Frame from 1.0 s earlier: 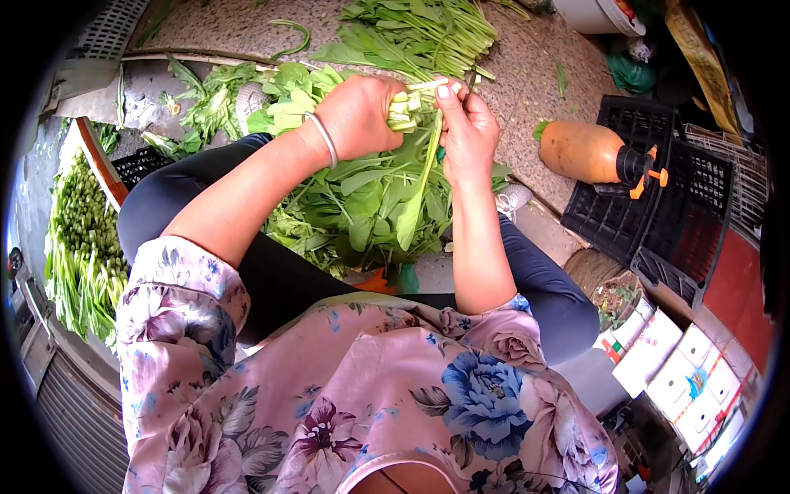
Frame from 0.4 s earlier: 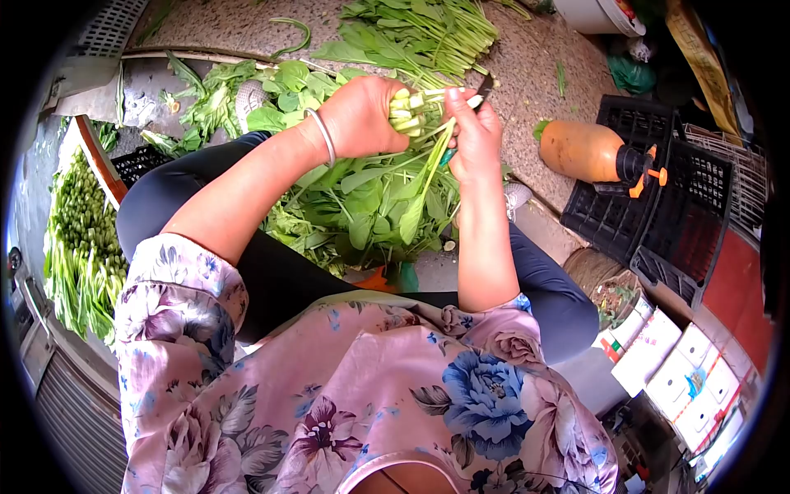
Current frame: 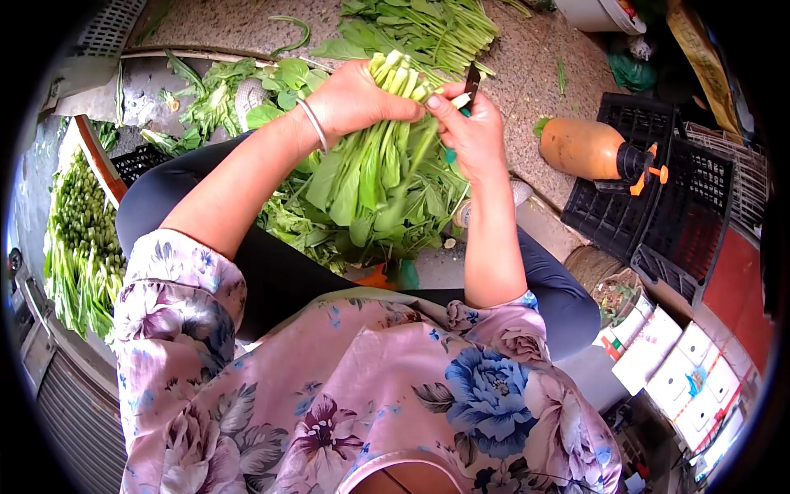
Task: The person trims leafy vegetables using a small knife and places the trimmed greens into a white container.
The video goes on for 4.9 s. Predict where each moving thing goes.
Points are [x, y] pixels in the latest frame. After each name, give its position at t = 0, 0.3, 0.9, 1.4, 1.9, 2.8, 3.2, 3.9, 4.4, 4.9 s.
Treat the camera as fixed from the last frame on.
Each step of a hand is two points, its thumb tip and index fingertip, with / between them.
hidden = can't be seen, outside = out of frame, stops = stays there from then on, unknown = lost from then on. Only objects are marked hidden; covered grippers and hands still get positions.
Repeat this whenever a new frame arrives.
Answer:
bunch of leafy greens: [374, 138] [359, 144] [346, 139] [350, 143] [363, 113] [371, 145] [370, 149] [371, 154] [351, 128] [375, 134]
small knife with green handle: [467, 104] [438, 119] [453, 91] [473, 103] [511, 127] [479, 135] [494, 134] [501, 126] [553, 145] [484, 82]
leafy stalk with a long narrow leaf: [420, 151] [397, 149] hidden hidden hidden hidden hidden hidden hidden hidden
leafy stalk with a thick pale stem: hidden hidden [410, 69] [417, 71] [426, 87] [441, 98] [441, 98] [442, 104] [470, 137] [421, 141]
left hand: [419, 109]/[422, 88] [406, 118]/[409, 99] [397, 124]/[398, 100] [397, 136]/[397, 122] [406, 138]/[428, 109] [418, 148]/[430, 122] [417, 149]/[427, 125] [412, 155]/[432, 126] [403, 98]/[412, 71] [416, 103]/[436, 77]
right hand: [431, 99]/[439, 95] [408, 113]/[408, 101] [445, 92]/[448, 76] [445, 99]/[452, 92] [478, 117]/[479, 102] [496, 114]/[472, 100] [485, 110]/[478, 87] [472, 104]/[470, 93] [523, 125]/[524, 113] [442, 70]/[437, 52]

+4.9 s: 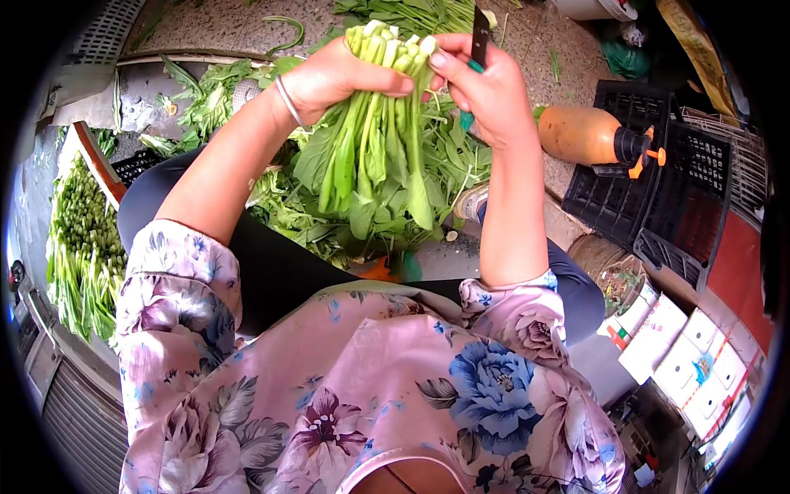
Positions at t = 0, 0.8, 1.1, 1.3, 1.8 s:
bunch of leafy greens: [370, 121] [329, 83] [353, 124] [358, 124] [329, 126]
small knife with green handle: [475, 67] [510, 135] [458, 88] [443, 76] [418, 95]
leafy stalk with a thick pale stem: [416, 126] [284, 109] [381, 121] [405, 129] hidden
left hand: [409, 88]/[428, 65] outside [378, 42]/[389, 49] [385, 37]/[391, 48] [371, 56]/[361, 41]
right hand: [433, 57]/[428, 40] [491, 108]/[482, 94] [405, 82]/[417, 70] [404, 56]/[403, 58] [385, 57]/[390, 67]

